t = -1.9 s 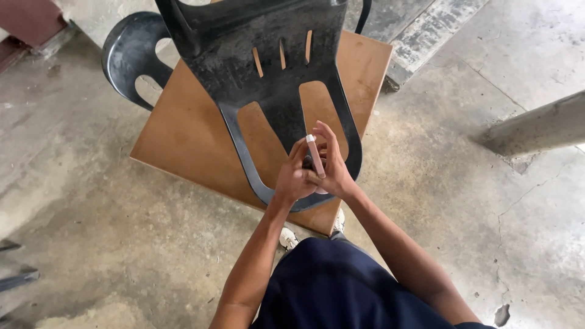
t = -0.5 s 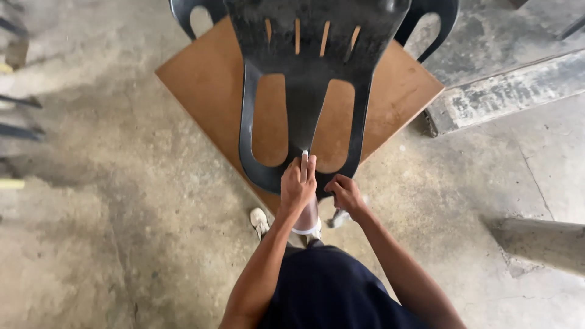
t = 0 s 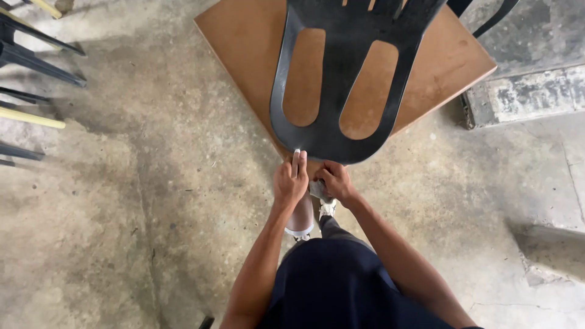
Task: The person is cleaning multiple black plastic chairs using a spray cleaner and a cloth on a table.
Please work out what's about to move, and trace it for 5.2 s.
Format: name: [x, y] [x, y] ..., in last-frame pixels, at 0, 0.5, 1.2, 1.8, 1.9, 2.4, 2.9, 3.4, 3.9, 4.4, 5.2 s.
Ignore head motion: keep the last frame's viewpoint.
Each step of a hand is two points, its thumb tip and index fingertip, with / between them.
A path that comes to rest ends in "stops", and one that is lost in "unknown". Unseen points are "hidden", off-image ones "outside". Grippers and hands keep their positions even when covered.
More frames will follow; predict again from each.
pink spray bottle: [300, 203] [325, 221] [325, 189] [239, 119] [216, 100] [180, 46] [187, 43] stops
grey cleaning cloth: [319, 190] [345, 222] [345, 185] [266, 151] [252, 135] [184, 74] [200, 80] [205, 91] [241, 74] [242, 17] outside
left hand: [303, 158]/[300, 165] [348, 175]/[340, 184] [353, 136]/[342, 139] [247, 78]/[247, 83] [226, 70]/[229, 75] [195, 38]/[186, 24] [200, 57]/[175, 31] [208, 93]/[214, 80] [234, 66]/[235, 60] [221, 2]/[226, 7] outside
right hand: [318, 171]/[316, 177] [349, 195]/[345, 200] [352, 152]/[340, 147] [264, 99]/[257, 103] [246, 90]/[240, 93] [194, 59]/[195, 60] [214, 69]/[214, 74] [216, 84]/[220, 89] [245, 98]/[251, 91] [251, 39]/[263, 17] outside

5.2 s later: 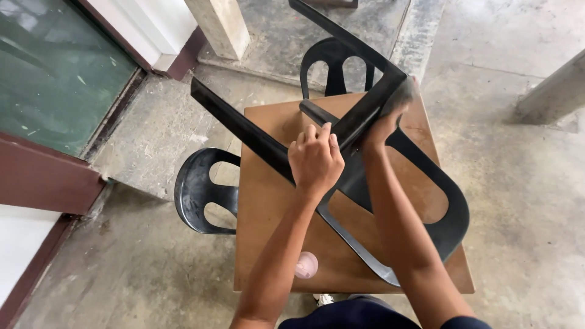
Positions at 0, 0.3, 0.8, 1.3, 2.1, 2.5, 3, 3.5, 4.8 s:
grey cleaning cloth: [402, 96] [335, 185] [386, 124] [386, 110] [348, 172] [330, 210] [331, 215] [363, 234] [430, 212]
left hand: [334, 137]/[329, 127] [337, 125]/[331, 127] [350, 124]/[329, 130] [349, 123]/[331, 117] [354, 149]/[348, 124] [343, 158]/[336, 145] [341, 161]/[334, 157] [358, 164]/[351, 159] [412, 197]/[406, 202]
right hand: [397, 104]/[389, 90] [322, 181]/[321, 167] [376, 122]/[370, 109] [377, 115]/[361, 104] [311, 188]/[312, 171] [319, 221]/[324, 223] [328, 228]/[330, 229] [358, 247]/[362, 240] [435, 236]/[433, 229]

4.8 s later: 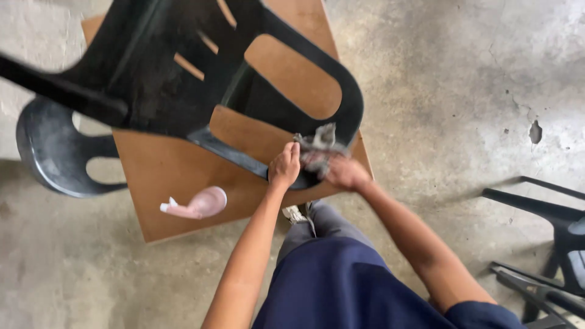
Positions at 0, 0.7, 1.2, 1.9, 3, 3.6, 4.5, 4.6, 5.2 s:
grey cleaning cloth: [320, 149] [289, 97] [272, 90] [339, 114] [276, 19] [342, 80] outside outside outside
left hand: [294, 143]/[294, 145] [291, 132]/[280, 134] [290, 133]/[285, 134] [306, 144]/[296, 149] [313, 105]/[284, 94] [311, 99]/[283, 90] outside outside outside
right hand: [324, 174]/[325, 165] [295, 127]/[275, 113] [285, 129]/[270, 108] [347, 132]/[329, 114] [287, 21]/[264, 16] [362, 109]/[343, 98] outside outside outside

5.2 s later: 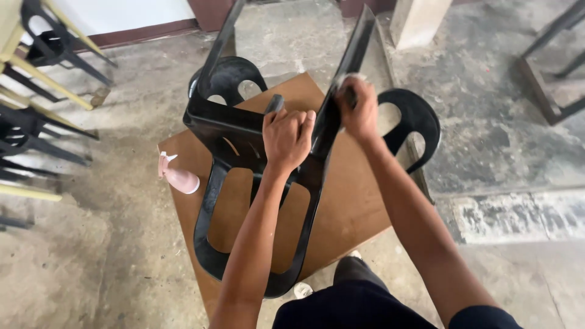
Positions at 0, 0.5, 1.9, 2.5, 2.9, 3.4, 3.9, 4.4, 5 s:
grey cleaning cloth: [346, 89] [350, 125] [345, 118] [350, 173] [376, 155] [337, 227] [325, 256] [290, 247] [228, 219]
left hand: [312, 111]/[306, 129] [304, 100]/[298, 132] [324, 111]/[322, 110] [351, 133]/[340, 100] [349, 153]/[331, 117] [318, 264]/[317, 246] [299, 276]/[302, 248] [262, 258]/[274, 249] [220, 213]/[226, 208]
right hand: [340, 94]/[345, 85] [306, 163]/[306, 155] [323, 148]/[324, 142] [351, 164]/[351, 155] [354, 167]/[361, 154] [325, 235]/[326, 235] [322, 256]/[321, 256] [281, 253]/[292, 252] [223, 225]/[237, 212]

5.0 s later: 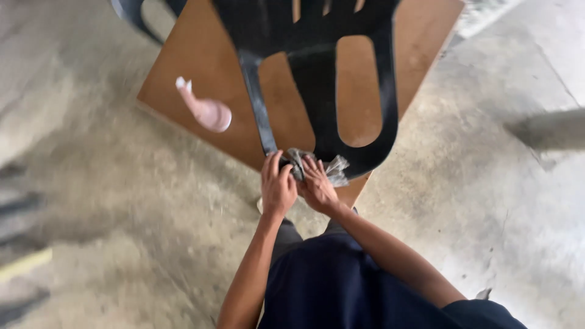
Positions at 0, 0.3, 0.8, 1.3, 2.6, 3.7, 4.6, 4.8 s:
pink spray bottle: [208, 112] [208, 112] [208, 112] [208, 112] [389, 316] outside outside outside
grey cleaning cloth: [317, 168] [284, 158] [250, 133] [224, 125] [305, 211] hidden hidden hidden
left hand: [291, 172]/[291, 164] [268, 153]/[266, 136] [232, 150]/[232, 133] [196, 136]/[163, 95] outside outside outside outside
right hand: [297, 182]/[298, 161] [271, 165]/[271, 150] [259, 140]/[259, 130] [235, 138]/[244, 134] [366, 312]/[397, 309] outside outside outside

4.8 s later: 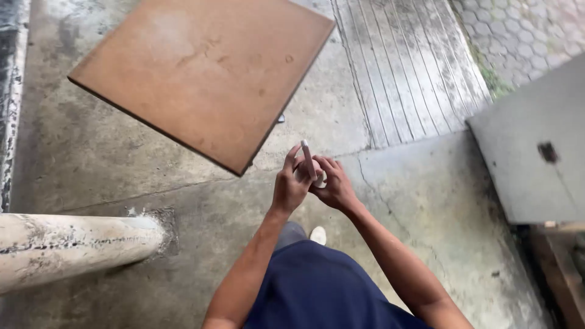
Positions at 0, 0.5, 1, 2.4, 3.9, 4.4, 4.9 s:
pink spray bottle: [314, 172] [283, 163] [254, 172] [192, 151] hidden hidden hidden
left hand: [313, 169]/[295, 144] [287, 171]/[274, 151] [252, 179]/[242, 159] [198, 204]/[196, 201] outside outside outside
right hand: [308, 184]/[312, 155] [284, 177]/[281, 148] [248, 179]/[248, 154] [199, 208]/[198, 199] outside outside outside

